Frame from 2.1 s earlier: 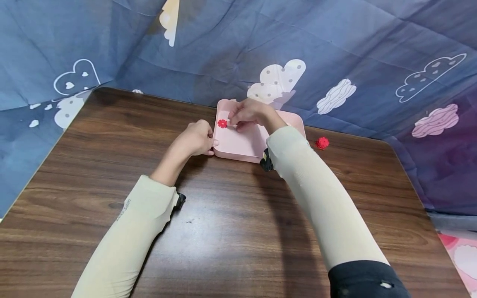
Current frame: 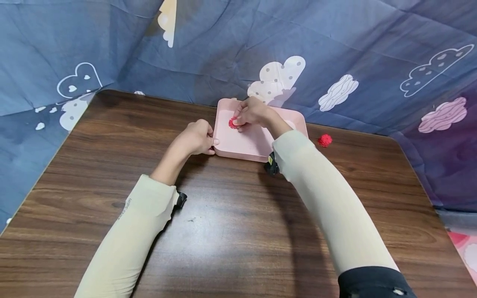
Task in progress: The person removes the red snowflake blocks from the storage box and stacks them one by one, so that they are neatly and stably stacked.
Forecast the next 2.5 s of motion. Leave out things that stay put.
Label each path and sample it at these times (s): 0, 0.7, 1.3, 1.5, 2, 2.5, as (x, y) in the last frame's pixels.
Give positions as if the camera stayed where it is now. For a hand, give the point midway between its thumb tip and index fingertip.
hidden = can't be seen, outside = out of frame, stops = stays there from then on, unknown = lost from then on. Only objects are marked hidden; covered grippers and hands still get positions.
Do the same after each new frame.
red snowflake block: (233, 123) (254, 120) (288, 120) (302, 125) (326, 131) (328, 137)
right hand: (243, 121) (264, 119) (298, 119) (311, 123) (336, 131) (339, 136)

